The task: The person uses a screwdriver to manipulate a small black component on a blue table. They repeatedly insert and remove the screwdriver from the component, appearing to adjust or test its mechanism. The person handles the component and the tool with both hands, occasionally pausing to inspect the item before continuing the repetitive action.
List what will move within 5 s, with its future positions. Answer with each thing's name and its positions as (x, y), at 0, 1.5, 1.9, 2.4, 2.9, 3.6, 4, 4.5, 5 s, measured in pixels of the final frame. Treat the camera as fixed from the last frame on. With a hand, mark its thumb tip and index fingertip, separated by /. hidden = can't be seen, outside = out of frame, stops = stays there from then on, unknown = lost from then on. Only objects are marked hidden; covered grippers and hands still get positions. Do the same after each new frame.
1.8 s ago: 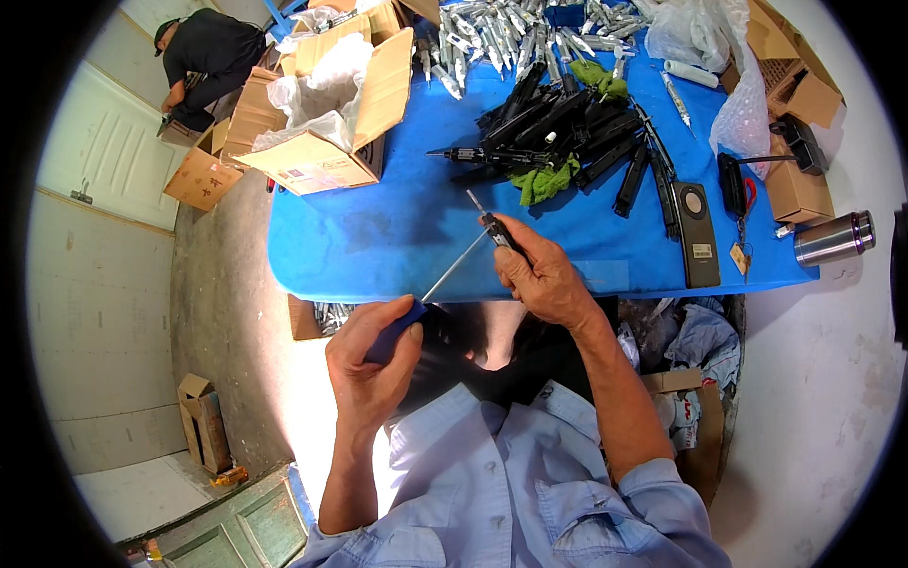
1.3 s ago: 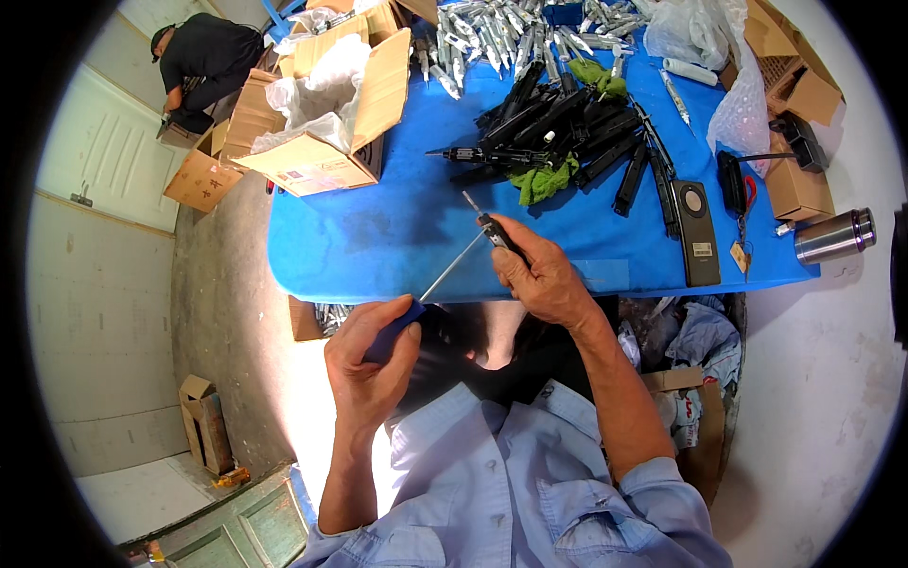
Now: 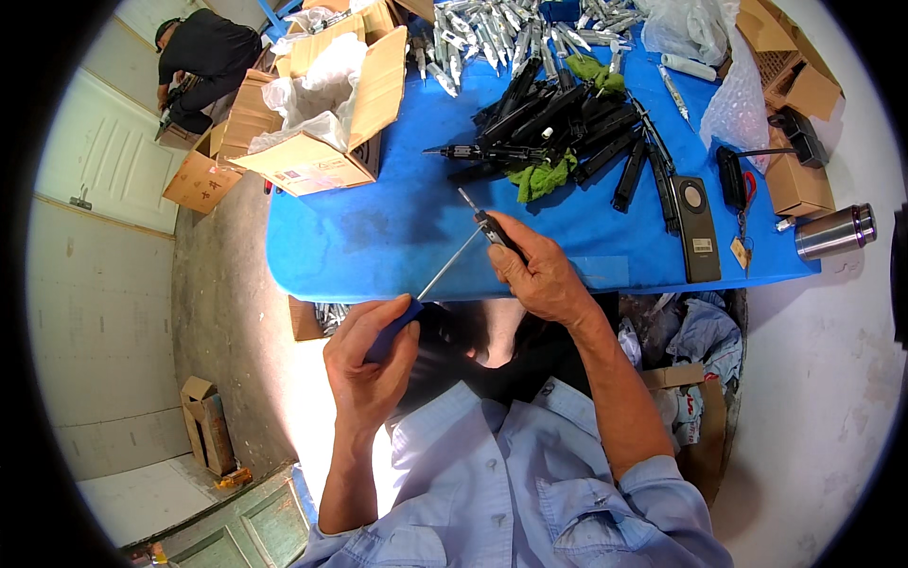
blue-handled screwdriver: (418, 300) (408, 299) (398, 297) stops
black electric toothbrush inner component with metal shaft: (504, 241) (491, 248) (487, 247) stops
left hand: (409, 326)/(407, 299) (401, 318)/(398, 294) (392, 299)/(392, 288) (393, 304)/(386, 290) (395, 313)/(386, 293) (396, 306)/(383, 295) (392, 308)/(383, 295) (398, 312)/(382, 295) (392, 299)/(395, 297)

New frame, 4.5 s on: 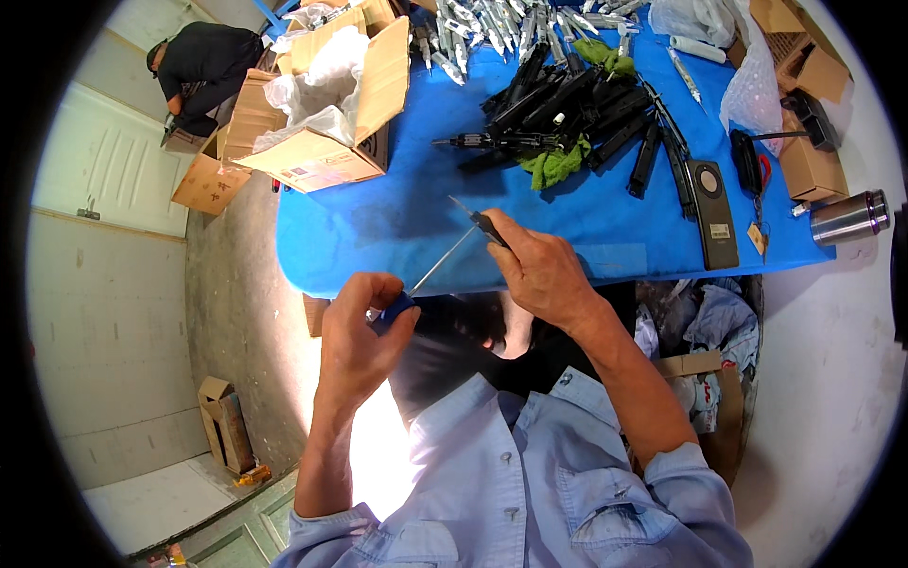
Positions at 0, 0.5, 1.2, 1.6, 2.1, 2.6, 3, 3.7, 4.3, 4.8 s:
left hand: (413, 307)/(395, 290) (406, 293)/(409, 291) (403, 295)/(401, 285) (406, 304)/(392, 285) (413, 305)/(397, 286) (399, 292)/(400, 281) (405, 301)/(394, 286) (403, 300)/(390, 282) (404, 303)/(394, 283) (408, 296)/(402, 278)

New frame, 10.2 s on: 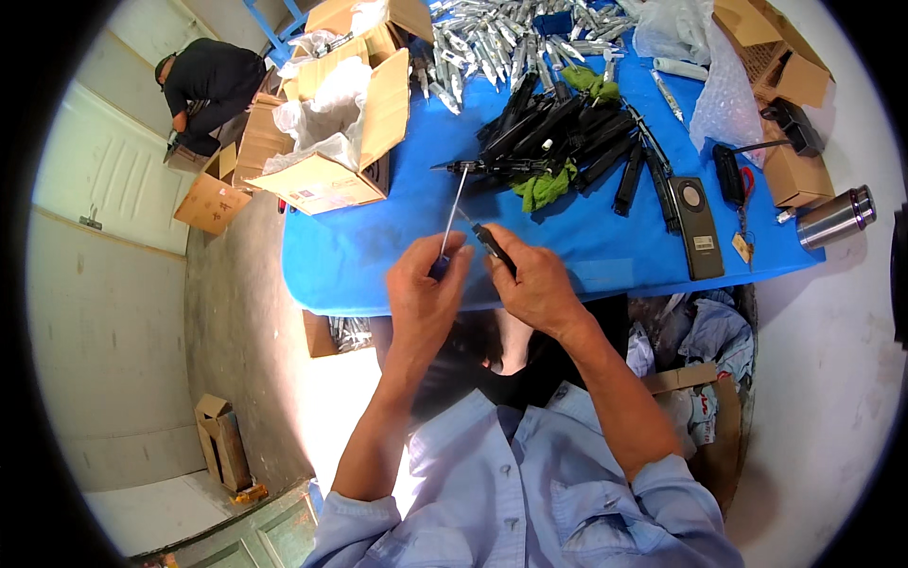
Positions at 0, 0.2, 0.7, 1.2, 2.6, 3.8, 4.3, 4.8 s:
blue-handled screwdriver: (443, 248) (454, 240) (457, 234) (438, 270) (401, 324) (384, 338) (392, 327) (391, 327)
black electric toothbrush inner component with metal shaft: (499, 251) (500, 256) (495, 265) (529, 247) (468, 260) (444, 234) stops
left hand: (464, 249)/(458, 241) (471, 243)/(464, 237) (465, 240)/(457, 245) (447, 281)/(463, 280) (394, 354)/(391, 329) (385, 369)/(372, 352) (393, 358)/(379, 339) (393, 357)/(379, 340)
right hand: (489, 261)/(484, 228) (489, 260)/(484, 228) (483, 266)/(479, 230) (503, 247)/(498, 231) (444, 251)/(449, 256) (436, 251)/(429, 248) (442, 251)/(420, 233) (441, 252)/(415, 230)

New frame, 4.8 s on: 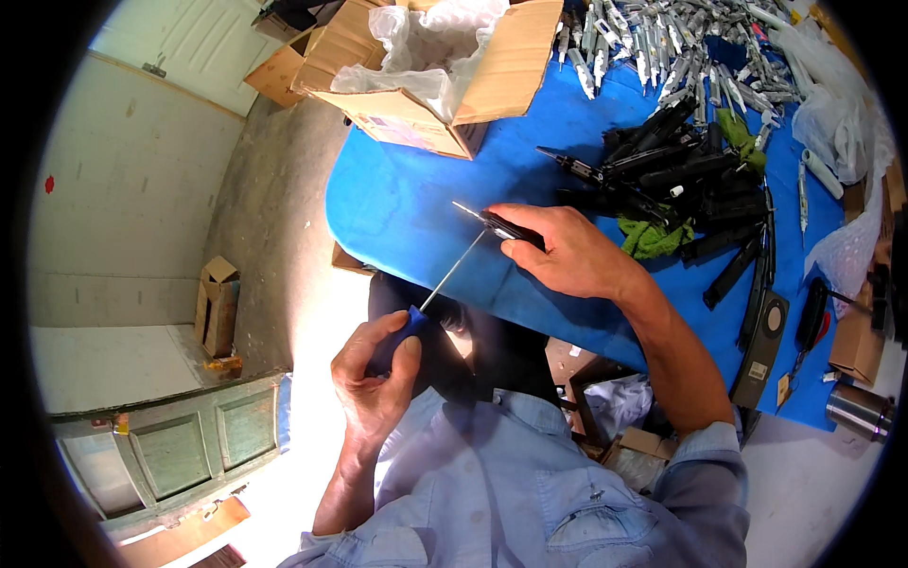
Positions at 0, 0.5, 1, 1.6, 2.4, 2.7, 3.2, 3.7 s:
left hand: (412, 343)/(403, 319) (412, 339)/(402, 313) (411, 336)/(401, 310) (417, 337)/(408, 314) (420, 333)/(411, 309) (416, 336)/(409, 307) (399, 314)/(408, 304) (414, 320)/(414, 307)

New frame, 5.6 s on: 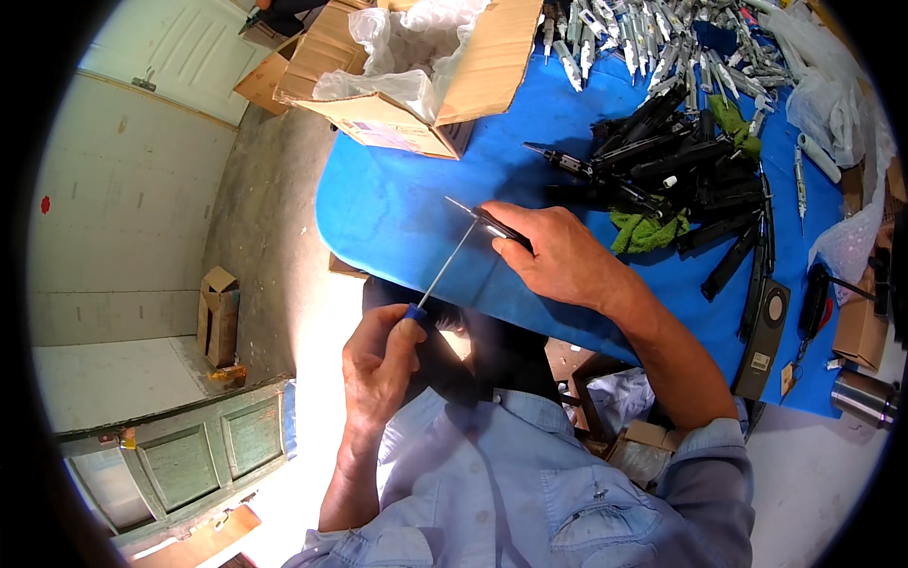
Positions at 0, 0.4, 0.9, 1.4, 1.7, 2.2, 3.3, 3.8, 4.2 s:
blue-handled screwdriver: (420, 305) (422, 308) (426, 306) (427, 308) (427, 307) (411, 303) (460, 220) (310, 43) (317, 7)
left hand: (412, 322)/(414, 313) (413, 318)/(418, 309) (413, 316)/(427, 312) (421, 317)/(424, 310) (415, 314)/(429, 317) (412, 315)/(419, 320) (468, 227)/(461, 233) (331, 58)/(313, 79) (325, 19)/(314, 24)

